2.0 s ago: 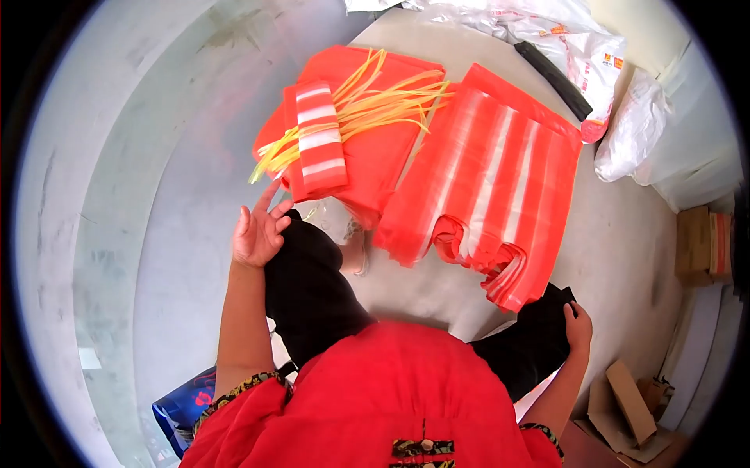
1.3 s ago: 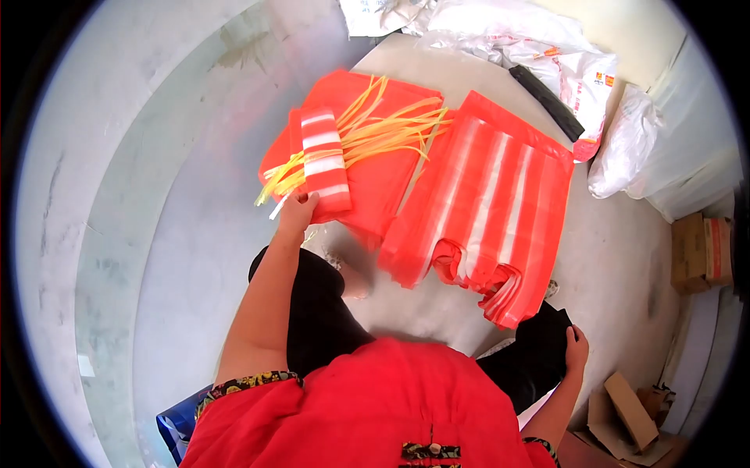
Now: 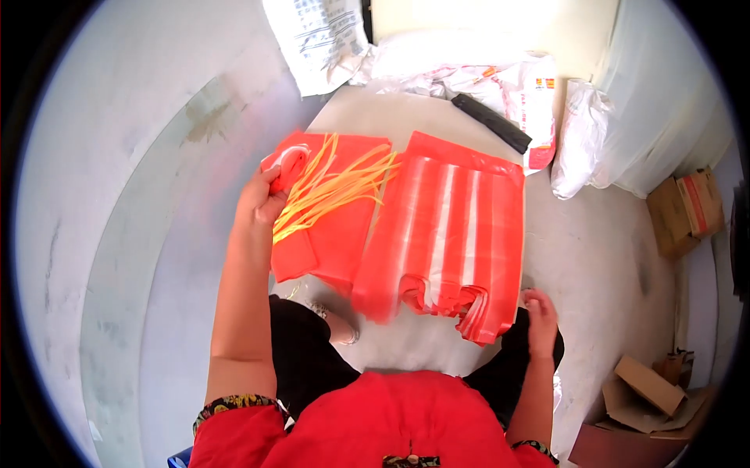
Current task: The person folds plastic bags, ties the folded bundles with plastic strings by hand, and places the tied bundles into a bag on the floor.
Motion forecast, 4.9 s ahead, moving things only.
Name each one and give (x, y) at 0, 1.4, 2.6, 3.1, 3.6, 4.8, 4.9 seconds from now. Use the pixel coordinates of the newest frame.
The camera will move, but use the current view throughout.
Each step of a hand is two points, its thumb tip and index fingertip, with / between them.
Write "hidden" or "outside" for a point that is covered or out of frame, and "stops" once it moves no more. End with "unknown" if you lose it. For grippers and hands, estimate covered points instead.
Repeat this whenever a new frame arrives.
folded red-and-white striped bag bundle: (288, 166) (516, 404) (511, 402) (512, 402) hidden hidden hidden
bunch of yellow plastic strings: (322, 195) (322, 195) (322, 195) (322, 195) (322, 195) (311, 206) (317, 208)
left hand: (276, 162)/(279, 155) (456, 343)/(458, 332) (456, 345)/(457, 345) (447, 347)/(447, 347) (381, 294)/(389, 287) (291, 235)/(288, 230) (300, 236)/(299, 229)
right hand: (531, 303)/(529, 293) (512, 405)/(510, 401) (491, 409)/(505, 397) (485, 425)/(493, 414) (533, 402)/(541, 398) (532, 320)/(538, 310) (531, 319)/(537, 309)

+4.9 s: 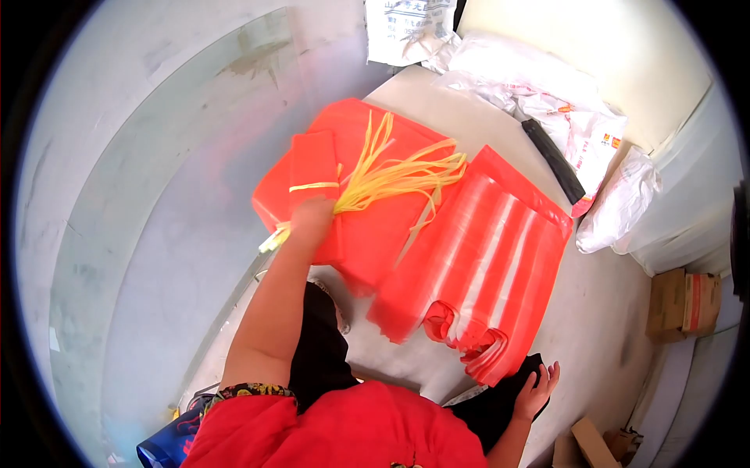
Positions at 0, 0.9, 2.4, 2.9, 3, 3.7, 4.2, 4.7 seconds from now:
bunch of yellow plastic strings: (357, 193) (376, 192) (385, 179) (384, 184) (387, 184) (392, 183) (398, 189) (405, 187)
left hand: (330, 218)/(330, 210) (343, 223)/(352, 192) (438, 169)/(443, 167) (414, 218)/(392, 170) (414, 224)/(399, 175) (403, 208)/(407, 186) (406, 214)/(406, 180) (408, 211)/(427, 198)

